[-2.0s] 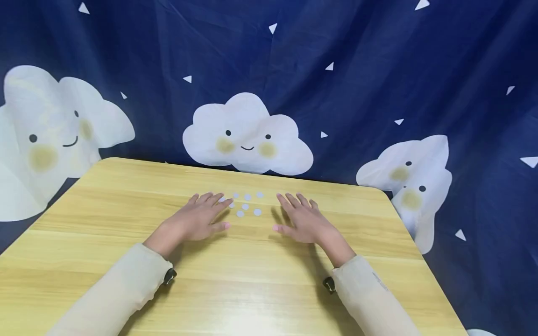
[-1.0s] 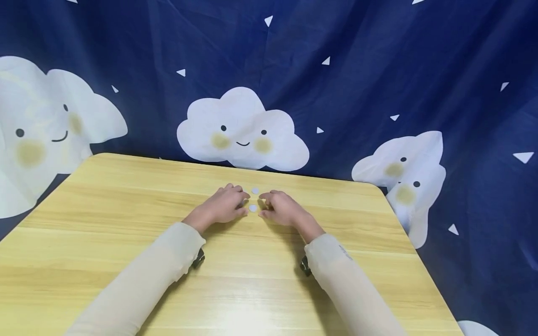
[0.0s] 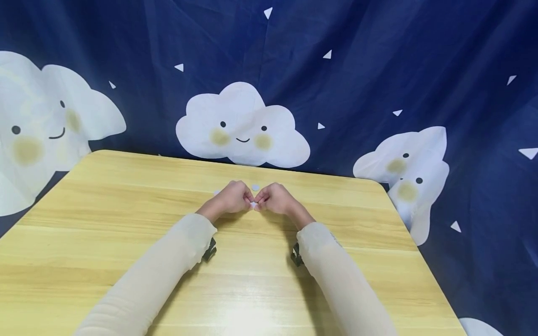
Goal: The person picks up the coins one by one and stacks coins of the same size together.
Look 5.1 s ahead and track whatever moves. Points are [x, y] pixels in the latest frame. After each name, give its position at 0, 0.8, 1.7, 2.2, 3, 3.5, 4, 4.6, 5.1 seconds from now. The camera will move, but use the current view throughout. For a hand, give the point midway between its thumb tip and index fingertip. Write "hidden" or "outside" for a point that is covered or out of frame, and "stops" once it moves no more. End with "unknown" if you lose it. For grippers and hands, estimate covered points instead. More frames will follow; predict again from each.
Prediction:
silver coin: [254, 205] [254, 207] [252, 217] [248, 226] [248, 234] stops
left hand: [250, 207] [249, 209] [246, 219] [242, 227] [241, 236] stops
right hand: [254, 206] [254, 209] [252, 219] [249, 228] [248, 236] stops

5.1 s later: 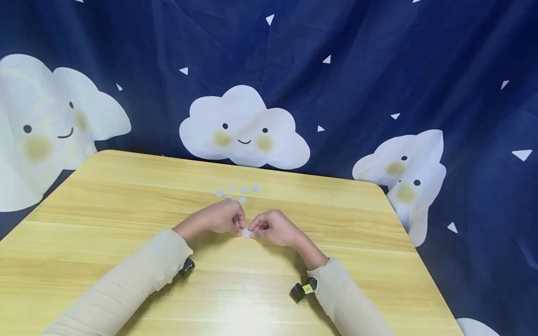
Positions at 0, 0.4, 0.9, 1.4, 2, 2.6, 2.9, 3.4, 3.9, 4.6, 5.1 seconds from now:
silver coin: [219, 193] [219, 193] [219, 193] [219, 192] [217, 195] [220, 194] [226, 197] [233, 210] [237, 224] [243, 229] [246, 232]
left hand: [238, 232] [214, 202] [209, 191] [215, 193] [213, 196] [214, 194] [220, 196] [228, 208] [232, 223] [237, 229] [241, 231]

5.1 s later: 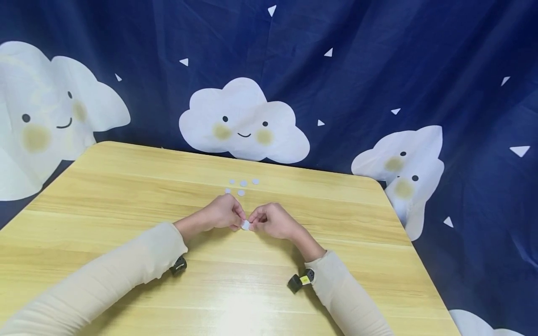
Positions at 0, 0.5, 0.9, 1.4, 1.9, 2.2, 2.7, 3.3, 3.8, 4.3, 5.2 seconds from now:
right hand: [247, 227] [247, 227] [247, 227] [248, 228] [247, 229] [247, 229] [247, 229] [247, 228] [249, 228] [257, 204] [255, 181]

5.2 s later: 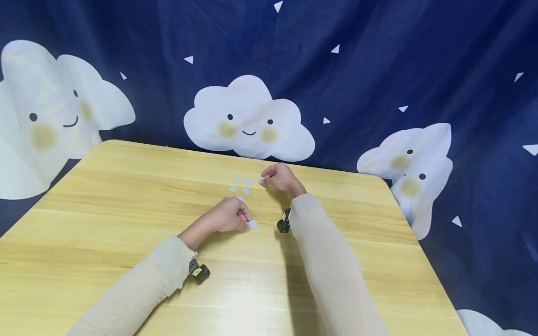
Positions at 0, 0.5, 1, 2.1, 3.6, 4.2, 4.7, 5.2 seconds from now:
silver coin: [261, 180] [260, 180] [259, 180] [267, 186] [258, 222] [255, 224] stops
right hand: [260, 179] [258, 180] [258, 180] [266, 184] [259, 220] [256, 222] stops

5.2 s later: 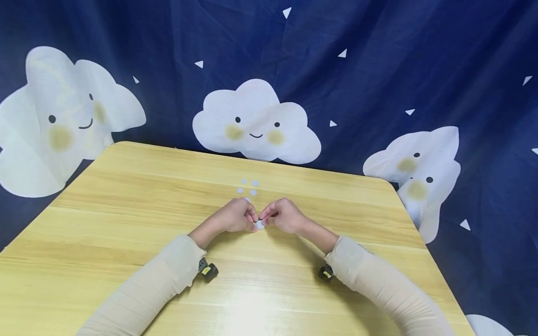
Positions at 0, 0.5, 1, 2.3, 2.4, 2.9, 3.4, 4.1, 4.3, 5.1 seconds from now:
left hand: [254, 228] [254, 228] [254, 228] [254, 228] [254, 228] [254, 228] [251, 227] [248, 196] [249, 189] [248, 183]

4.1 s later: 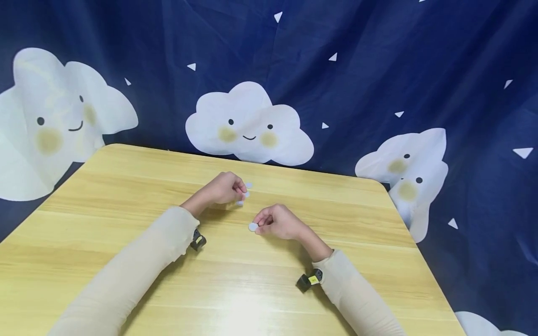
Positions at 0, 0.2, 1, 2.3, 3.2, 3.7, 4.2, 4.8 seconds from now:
left hand: [241, 197] [242, 191] [241, 185] [247, 186] [247, 184] [248, 183] [249, 184] [250, 190]

